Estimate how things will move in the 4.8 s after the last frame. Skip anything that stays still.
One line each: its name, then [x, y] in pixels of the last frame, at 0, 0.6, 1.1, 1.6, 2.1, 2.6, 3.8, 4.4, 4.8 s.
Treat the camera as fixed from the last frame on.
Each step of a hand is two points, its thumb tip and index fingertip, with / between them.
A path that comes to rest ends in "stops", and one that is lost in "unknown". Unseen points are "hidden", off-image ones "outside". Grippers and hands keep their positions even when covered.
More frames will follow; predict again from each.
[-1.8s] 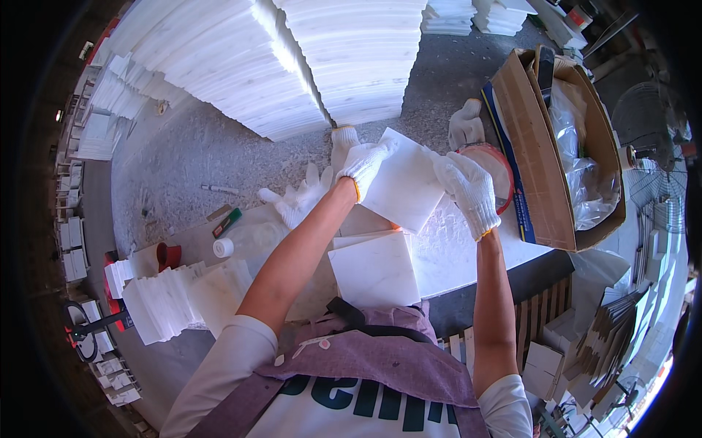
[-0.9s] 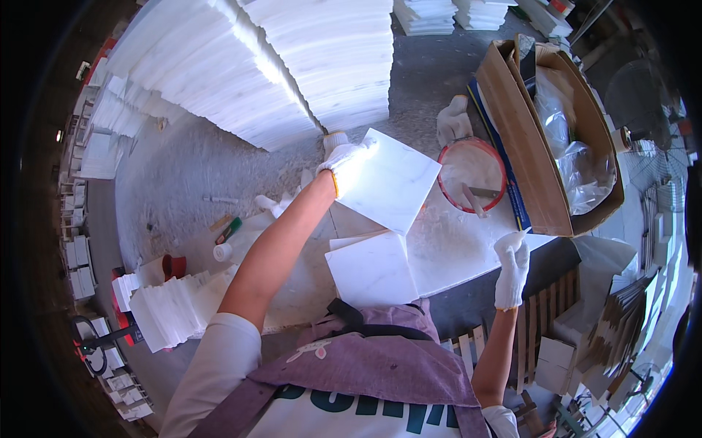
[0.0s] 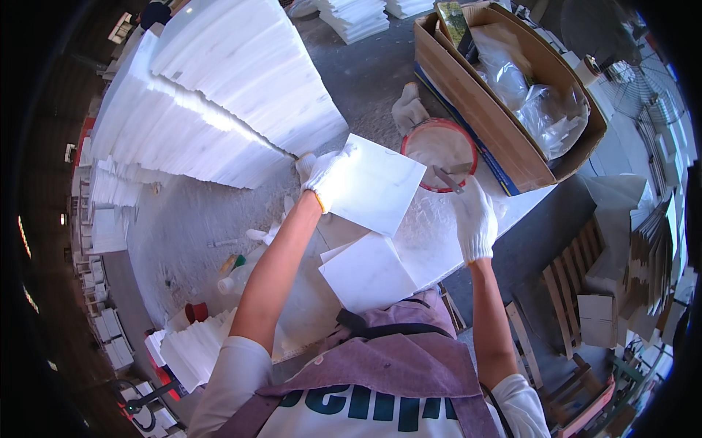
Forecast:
white square marble tile: [374, 185] [366, 176] [373, 178] [383, 179] [382, 181] [372, 186] [371, 173] [369, 172] [358, 245]
flat metal scraper blade: [449, 181] [441, 179] [439, 175] [435, 160] [457, 168] [459, 193] [450, 181] [455, 195] [444, 216]
left hand: [350, 147]/[359, 159] [335, 141]/[345, 149] [346, 147]/[351, 154] [361, 144]/[364, 155] [362, 144]/[365, 157] [379, 146]/[371, 162] [392, 131]/[371, 129] [387, 131]/[366, 130] [361, 203]/[351, 212]
right hand: [459, 200]/[471, 181] [454, 185]/[454, 182] [453, 180]/[453, 177] [453, 168]/[451, 161] [469, 172]/[467, 165] [463, 207]/[455, 199] [459, 186]/[460, 177] [470, 208]/[471, 197] [457, 234]/[451, 222]

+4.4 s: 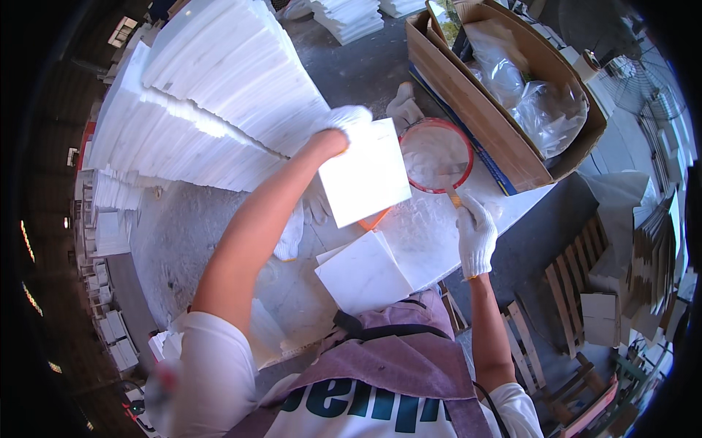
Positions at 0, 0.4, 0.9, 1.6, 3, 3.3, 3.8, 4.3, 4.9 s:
white square marble tile: [364, 174] [355, 246] [362, 251] [354, 255] hidden [355, 253] stops
flat metal scraper blade: [452, 195] [439, 218] [455, 236] [382, 217] [375, 220] [378, 242] [391, 217] [369, 227] [453, 219]
left hand: [381, 132]/[361, 131] [357, 205]/[347, 214] [358, 219]/[339, 200] [386, 294]/[389, 279] unknown
right hand: [466, 208]/[468, 198] [453, 235]/[447, 223] [455, 247]/[450, 247] [403, 224]/[396, 213] [398, 223]/[389, 213] [399, 236]/[387, 228] [414, 220]/[402, 213] [390, 221]/[379, 215] [470, 225]/[460, 216]

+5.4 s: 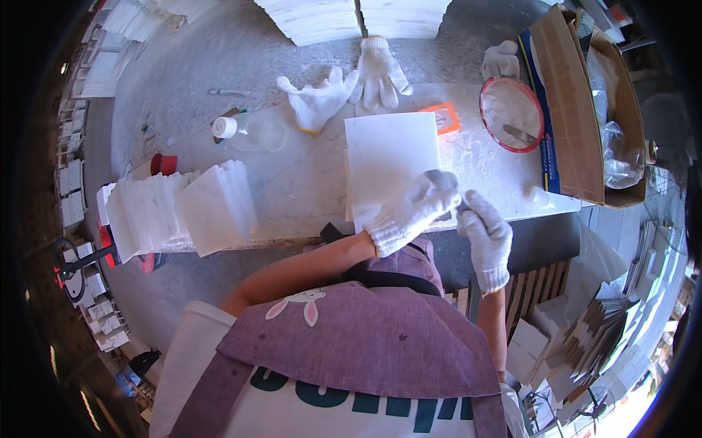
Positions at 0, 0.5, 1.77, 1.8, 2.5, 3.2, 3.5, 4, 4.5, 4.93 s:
white square marble tile: [393, 158] [393, 158] [399, 158] [401, 158] [402, 165] [412, 175] stops
flat metal scraper blade: [461, 201] [521, 134] [510, 130] stops
orange sanding block: [443, 118] [443, 118] [476, 204] [476, 209] [466, 176] [465, 180] [461, 161] [463, 165] [464, 159] [473, 189]
left hand: [452, 200]/[452, 186] [436, 217]/[427, 219] [395, 135]/[387, 112] [396, 134]/[387, 112] [414, 142]/[403, 114] [423, 150]/[405, 118] stops
right hand: [470, 215]/[471, 194] [537, 150]/[537, 141] [464, 207]/[483, 194] [469, 212]/[480, 198] [482, 176]/[462, 170] [466, 186]/[467, 161] [462, 178]/[461, 158] [469, 178]/[467, 157] [469, 172]/[464, 150] [471, 182]/[468, 156]

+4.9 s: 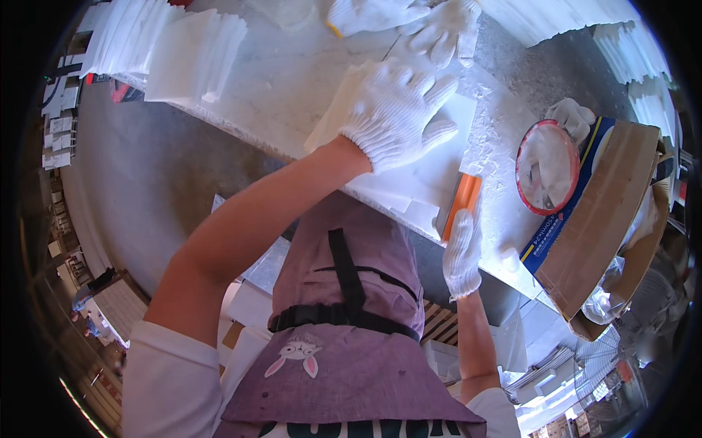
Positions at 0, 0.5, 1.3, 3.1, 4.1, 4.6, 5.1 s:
orange sanding block: [462, 207] [490, 139] [483, 145] [459, 209] [464, 254] [457, 260] [455, 214]
left hand: [449, 126]/[453, 85] [451, 126]/[455, 83] [450, 124]/[453, 82] [448, 120]/[451, 78] [420, 253]/[423, 237] [373, 97]/[376, 59] [410, 107]/[420, 73]
right hand: [464, 199]/[478, 173] [472, 176]/[487, 150] [470, 179]/[485, 158] [461, 212]/[469, 186] [474, 277]/[466, 230] [466, 277]/[450, 240] [460, 232]/[457, 189]

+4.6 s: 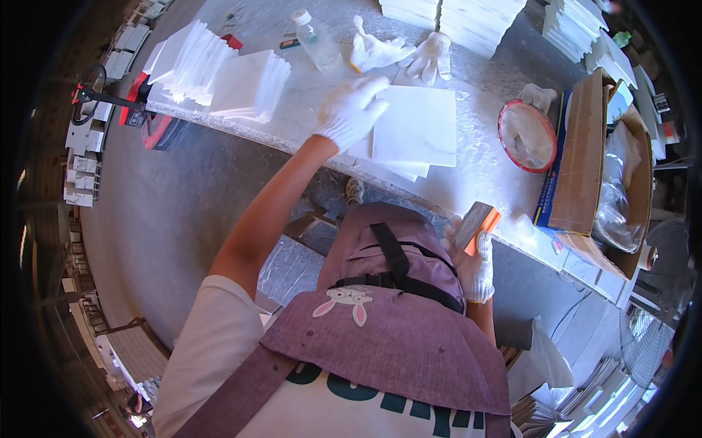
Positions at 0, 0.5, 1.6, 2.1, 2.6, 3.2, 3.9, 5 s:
white square marble tile: [415, 126] [416, 127] [414, 141] [420, 131] [415, 130] [423, 132] stops
orange sanding block: [476, 228] [459, 172] [460, 192] [470, 121] [465, 184] [471, 130] [471, 130] [470, 158]
left hand: [385, 103]/[383, 81] [411, 110]/[413, 88] [397, 137]/[392, 110] [394, 153]/[378, 119] [431, 129]/[432, 102] [437, 129]/[439, 103] stops
right hand: [486, 234]/[467, 217] [465, 178]/[457, 159] [458, 193]/[455, 182] [476, 122]/[465, 118] [476, 181]/[464, 172] [463, 149]/[474, 131] [467, 138]/[480, 116] [467, 153]/[473, 143]

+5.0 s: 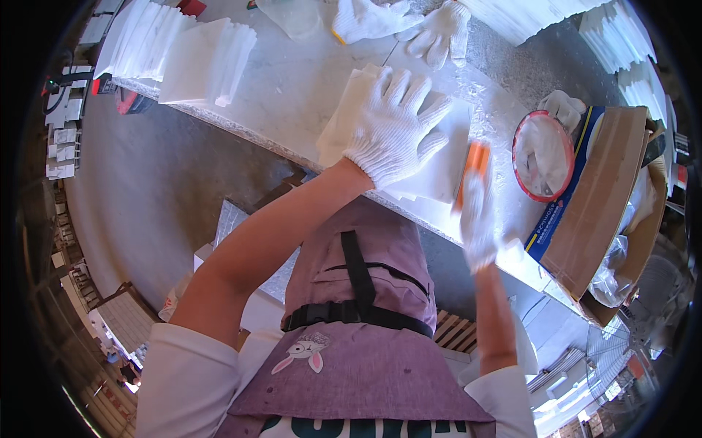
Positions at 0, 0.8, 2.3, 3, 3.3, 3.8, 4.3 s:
white square marble tile: [417, 146] [415, 144] [414, 136] [415, 129] [405, 121] [396, 112] [403, 122]
orange sanding block: [473, 175] [465, 200] [506, 156] [490, 160] stops
small stack of white marble tiles: [339, 120] [339, 120] [339, 120] [359, 99] [357, 100] [385, 139] hidden
left hand: [442, 133]/[448, 98] [441, 133]/[446, 100] [421, 110]/[424, 79] [356, 124]/[336, 93] [354, 125]/[337, 102] [342, 116]/[334, 100] [358, 153]/[352, 104]
right hand: [470, 173]/[479, 151] [467, 198]/[477, 171] [443, 123]/[460, 87] [448, 163]/[461, 146] [429, 161]/[440, 141] [409, 155]/[440, 140] [364, 131]/[353, 116]

